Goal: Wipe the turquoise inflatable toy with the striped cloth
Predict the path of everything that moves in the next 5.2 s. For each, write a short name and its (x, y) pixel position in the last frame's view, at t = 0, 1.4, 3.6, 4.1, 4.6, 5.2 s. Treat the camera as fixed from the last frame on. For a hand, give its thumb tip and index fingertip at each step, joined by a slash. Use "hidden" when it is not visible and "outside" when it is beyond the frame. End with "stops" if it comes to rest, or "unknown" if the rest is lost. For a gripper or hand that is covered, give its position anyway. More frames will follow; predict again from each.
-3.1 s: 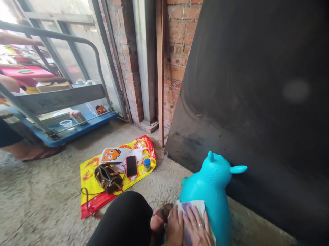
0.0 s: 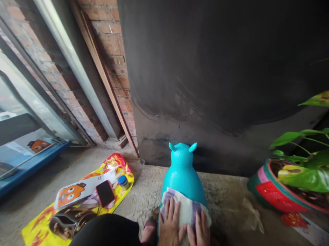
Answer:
white and purple striped cloth: (185, 213) (189, 203) (184, 202) (181, 185) (183, 205) (182, 192)
left hand: (185, 224)/(178, 203) (192, 214)/(197, 202) (178, 211)/(179, 196) (177, 196)/(176, 183) (175, 219)/(175, 202) (182, 215)/(174, 191)
right hand: (188, 226)/(198, 212) (200, 195)/(196, 189) (189, 205)/(197, 196) (186, 182)/(192, 176) (183, 214)/(195, 202) (184, 198)/(191, 187)

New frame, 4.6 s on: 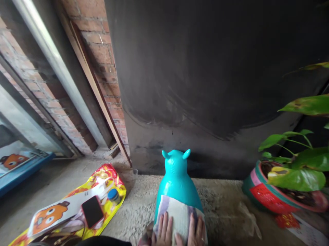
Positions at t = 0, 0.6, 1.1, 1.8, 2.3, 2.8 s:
white and purple striped cloth: (180, 217) (178, 202) (179, 222) (184, 243) outside outside
left hand: (171, 234)/(171, 214) (179, 229)/(169, 203) (169, 223)/(170, 204) (171, 234)/(177, 227) outside/(173, 240) outside/(168, 242)
right hand: (180, 227)/(192, 213) (180, 209)/(187, 196) (197, 213)/(197, 202) (200, 231)/(195, 230) (206, 237)/(200, 236) (208, 243)/(201, 241)

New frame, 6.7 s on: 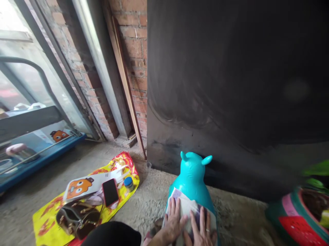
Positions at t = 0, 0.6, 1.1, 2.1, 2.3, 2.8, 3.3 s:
white and purple striped cloth: (189, 213) (187, 202) (187, 214) (186, 226) (185, 216) (184, 208) (184, 225)
left hand: (186, 216)/(177, 200) (181, 204)/(174, 193) (180, 214)/(172, 202) (174, 235)/(167, 223) (174, 212)/(168, 204) (175, 207)/(169, 199) (173, 231)/(166, 218)
right hand: (188, 229)/(191, 212) (184, 216)/(185, 201) (184, 229)/(182, 211) (188, 243)/(178, 231) (180, 234)/(176, 211) (180, 226)/(176, 204) (187, 233)/(190, 218)

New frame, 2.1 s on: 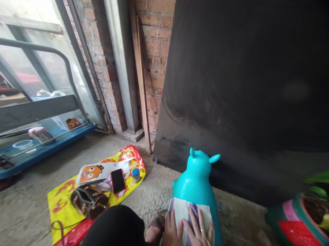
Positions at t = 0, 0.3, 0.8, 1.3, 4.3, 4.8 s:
white and purple striped cloth: (190, 217) (190, 208) (189, 201) (188, 216) (197, 209) (202, 225)
left hand: (178, 225)/(172, 213) (180, 204)/(173, 196) (181, 198)/(175, 192) (178, 220)/(171, 209) (199, 223)/(204, 213) (199, 224)/(209, 217)
right hand: (193, 232)/(183, 220) (185, 223)/(182, 202) (185, 216)/(182, 196) (192, 223)/(195, 210) (204, 191)/(206, 184) unknown

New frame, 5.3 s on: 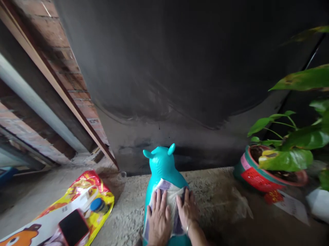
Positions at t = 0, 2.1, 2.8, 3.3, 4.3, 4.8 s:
white and purple striped cloth: (169, 206) (176, 207) (178, 218) (177, 224) (173, 199) (175, 215)
left hand: (165, 207)/(165, 193) (174, 217)/(174, 201) (169, 224)/(170, 207) (165, 236)/(163, 217) (161, 196)/(158, 186) (162, 220)/(160, 205)
right hand: (178, 194)/(184, 186) (183, 157)/(187, 155) (186, 224)/(192, 211) (181, 227)/(189, 212) (173, 189)/(178, 175) (176, 217)/(182, 199)

